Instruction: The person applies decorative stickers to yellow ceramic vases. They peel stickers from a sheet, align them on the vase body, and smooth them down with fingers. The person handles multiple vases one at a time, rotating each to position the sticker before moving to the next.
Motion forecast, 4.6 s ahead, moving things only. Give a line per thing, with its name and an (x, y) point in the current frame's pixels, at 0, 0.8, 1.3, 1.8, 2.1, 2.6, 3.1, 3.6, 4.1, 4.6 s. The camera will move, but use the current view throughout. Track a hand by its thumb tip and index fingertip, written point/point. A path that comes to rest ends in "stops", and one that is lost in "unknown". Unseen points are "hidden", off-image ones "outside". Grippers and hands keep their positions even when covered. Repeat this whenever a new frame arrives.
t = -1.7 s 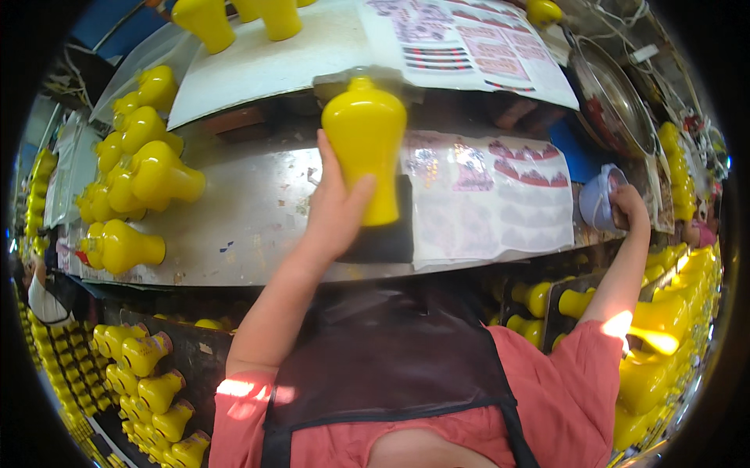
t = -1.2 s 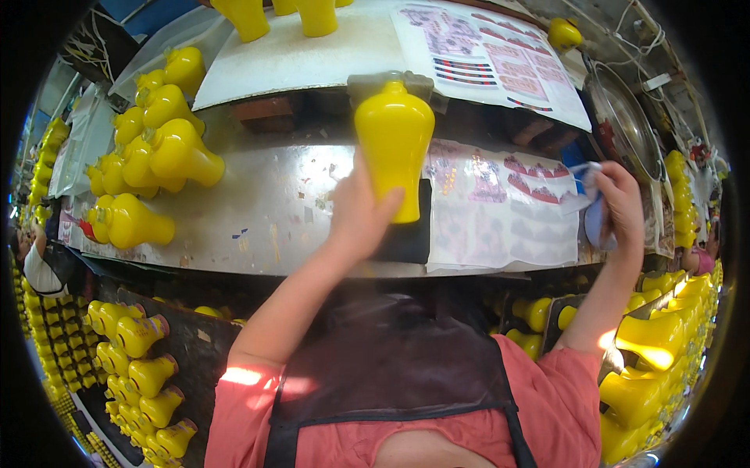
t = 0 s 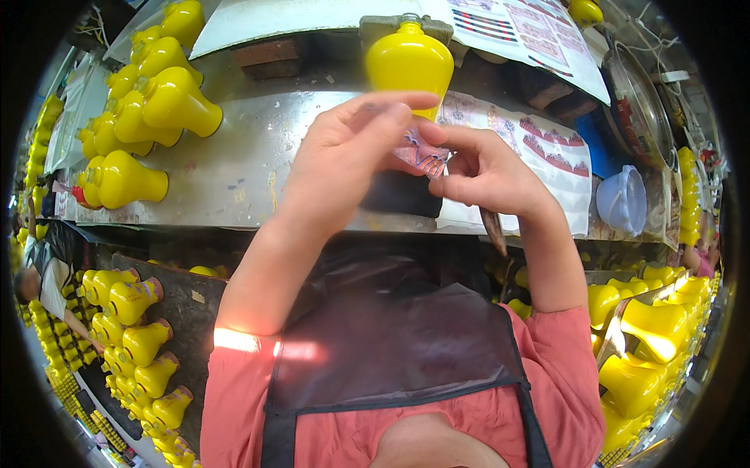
yellow ceramic vase: (410, 70) (410, 70) (410, 70) (410, 70) (410, 70) (410, 70) (410, 70) (405, 88) stops
pink patterned decal strip: (420, 153) (403, 154) (398, 158) (396, 152) (391, 152) (403, 166) (407, 161) (419, 159) (418, 157) (403, 154)
flat brown scraper: (493, 228) (491, 214) (490, 207) (460, 208) (468, 203) (477, 204) (469, 193) (469, 211) hidden hidden
left hand: (395, 102)/(422, 99) (352, 135)/(349, 114) (339, 132)/(346, 122) (369, 155)/(329, 85) (364, 157)/(335, 89) (365, 152)/(342, 103) (373, 149)/(358, 105) (404, 154)/(378, 110) (401, 152)/(380, 113) (409, 154)/(378, 109)
right hand: (433, 181)/(413, 152) (491, 166)/(478, 150) (470, 144)/(463, 127) (423, 157)/(422, 135) (420, 155)/(422, 148) (430, 158)/(435, 148) (446, 133)/(452, 120) (443, 137)/(444, 122) (468, 166)/(463, 155) (424, 136)/(437, 103)

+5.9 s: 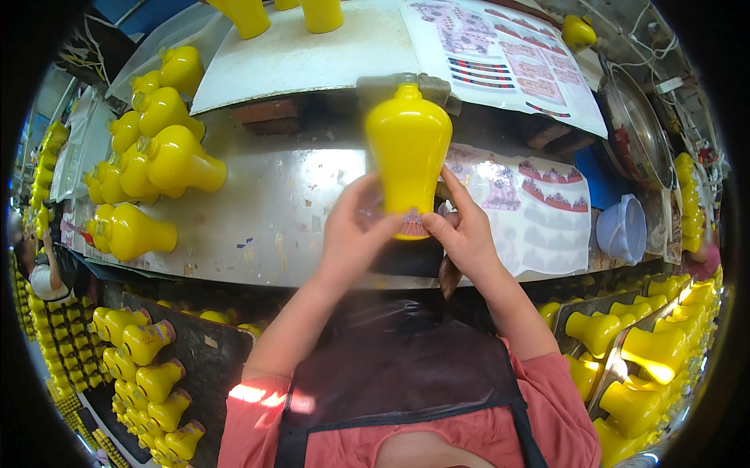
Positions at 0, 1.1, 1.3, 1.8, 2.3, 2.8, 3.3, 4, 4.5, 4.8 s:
flat brown scraper: (449, 274) (448, 279) (450, 279) (448, 277) (450, 273) (440, 212) (428, 215) (425, 314) (454, 297) (442, 221)
left hand: (399, 218)/(378, 174) (394, 216)/(378, 175) (396, 219)/(380, 173) (397, 219)/(381, 173) (397, 217)/(381, 173) (399, 218)/(381, 172) (390, 213)/(380, 171) (399, 260)/(388, 218) (401, 260)/(384, 215) (400, 259)/(381, 214)
right hand: (422, 213)/(443, 164) (428, 212)/(441, 166) (427, 213)/(443, 168) (425, 212)/(442, 169) (436, 204)/(444, 169) (449, 213)/(447, 186) (439, 241)/(420, 232) (430, 269)/(442, 214) (441, 251)/(439, 214) (444, 215)/(446, 196)

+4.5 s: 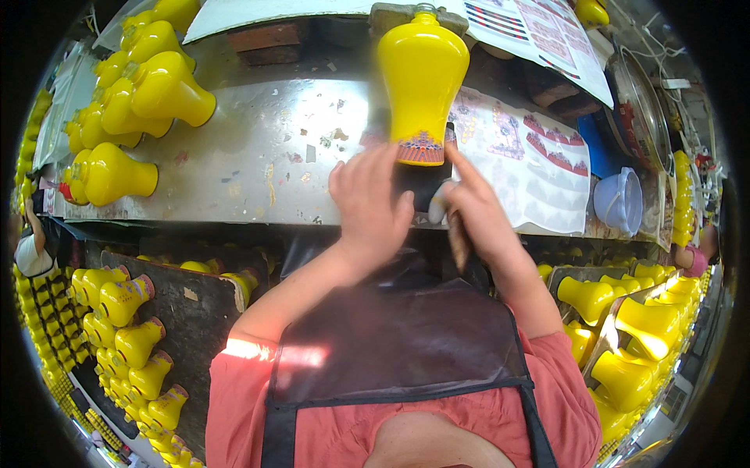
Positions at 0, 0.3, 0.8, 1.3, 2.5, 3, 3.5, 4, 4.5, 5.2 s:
flat brown scraper: (458, 240) (454, 152) (418, 128) (434, 252) (447, 212) (448, 214) (445, 213) (446, 213) (466, 215) (474, 205)
left hand: (403, 196)/(389, 144) (401, 195)/(387, 143) (401, 194)/(386, 142) (412, 196)/(390, 139) (413, 181)/(393, 131) (418, 189)/(395, 135) (423, 188)/(400, 133) (423, 192)/(398, 136) (424, 158)/(432, 102) (411, 167)/(389, 100)
right hand: (447, 189)/(444, 152) (456, 146)/(460, 125) (442, 133)/(431, 117) (435, 200)/(451, 147) (431, 157)/(470, 89) (428, 153)/(461, 94) (425, 153)/(458, 97) (420, 154)/(462, 92) (433, 167)/(457, 96) (441, 144)/(445, 114)

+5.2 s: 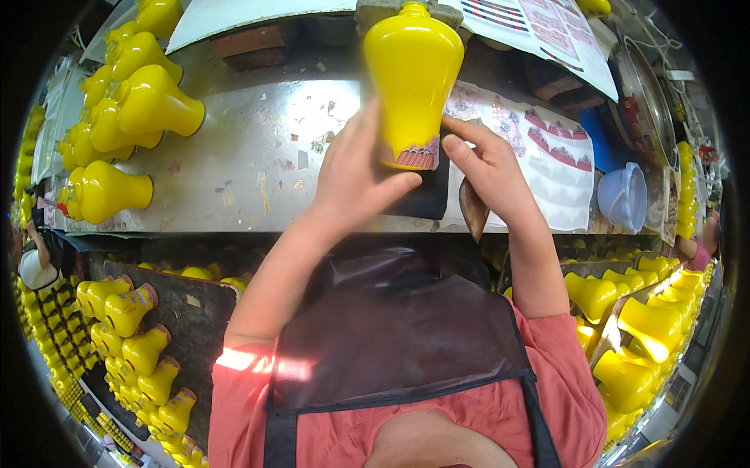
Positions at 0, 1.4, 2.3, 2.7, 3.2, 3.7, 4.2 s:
flat brown scraper: (472, 208) (452, 221) (449, 224) (448, 217) (454, 206) (450, 211) (456, 211)
left hand: (406, 170)/(381, 101) (399, 156)/(376, 98) (401, 150)/(378, 96) (404, 145)/(377, 97) (417, 150)/(381, 96) (416, 166)/(400, 100) (389, 151)/(372, 94)
right hand: (436, 147)/(441, 113) (433, 163)/(445, 140) (438, 160)/(446, 157) (442, 152)/(446, 154) (452, 142)/(455, 143) (437, 141)/(439, 115) (437, 145)/(438, 106)

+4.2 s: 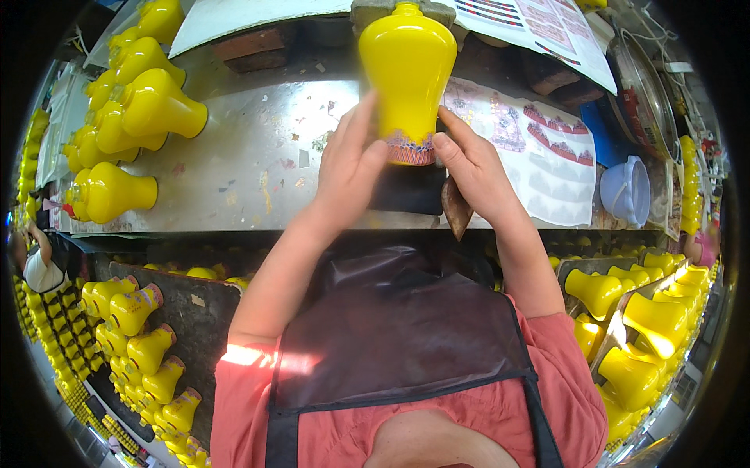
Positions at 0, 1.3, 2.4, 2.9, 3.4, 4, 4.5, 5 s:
pink patterned decal strip: (409, 150) (417, 151) (412, 153) (414, 150) (402, 149) (403, 148) (392, 148) (390, 151)
flat brown scraper: (456, 206) (454, 205) (449, 209) (455, 203) (451, 207) (451, 207) (439, 146) (402, 147)
left hand: (388, 148)/(370, 93) (408, 145)/(361, 89) (397, 139)/(370, 88) (399, 145)/(371, 88) (407, 154)/(372, 92) (414, 156)/(373, 94) (411, 161)/(374, 94) (410, 162)/(374, 96)
right hand: (434, 140)/(436, 103) (437, 138)/(432, 101) (420, 145)/(432, 105) (430, 139)/(431, 97) (426, 142)/(429, 104) (425, 142)/(430, 104) (441, 151)/(446, 127) (430, 156)/(417, 139)

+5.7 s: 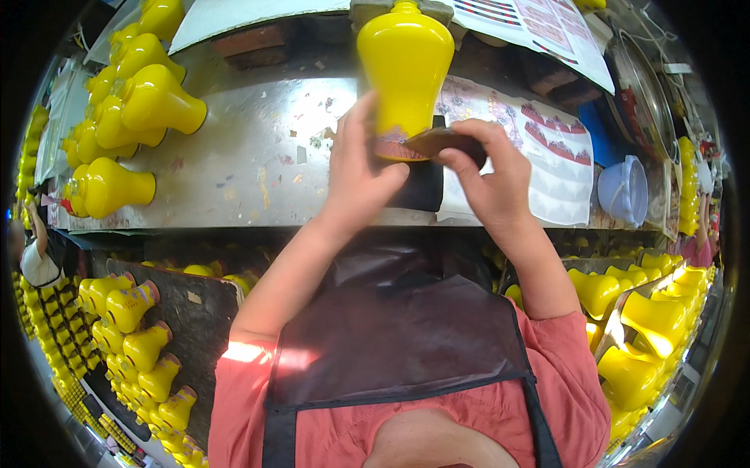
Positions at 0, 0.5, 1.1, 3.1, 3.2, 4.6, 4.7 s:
pink patterned decal strip: (396, 146) (396, 149) (403, 154) (411, 147) (412, 147) (395, 147) (408, 143)
flat brown scraper: (445, 145) (409, 135) (429, 142) (410, 103) (419, 106) (426, 161) (450, 123)
left hand: (398, 167)/(371, 96) (406, 154)/(373, 89) (410, 158)/(407, 94) (406, 126)/(364, 68) (403, 120)/(362, 65) (400, 149)/(387, 82) (401, 150)/(385, 81)
right hand: (445, 144)/(458, 118) (439, 138)/(430, 116) (438, 150)/(435, 119) (429, 114)/(430, 94) (433, 113)/(435, 91) (437, 142)/(438, 123) (442, 128)/(441, 107)

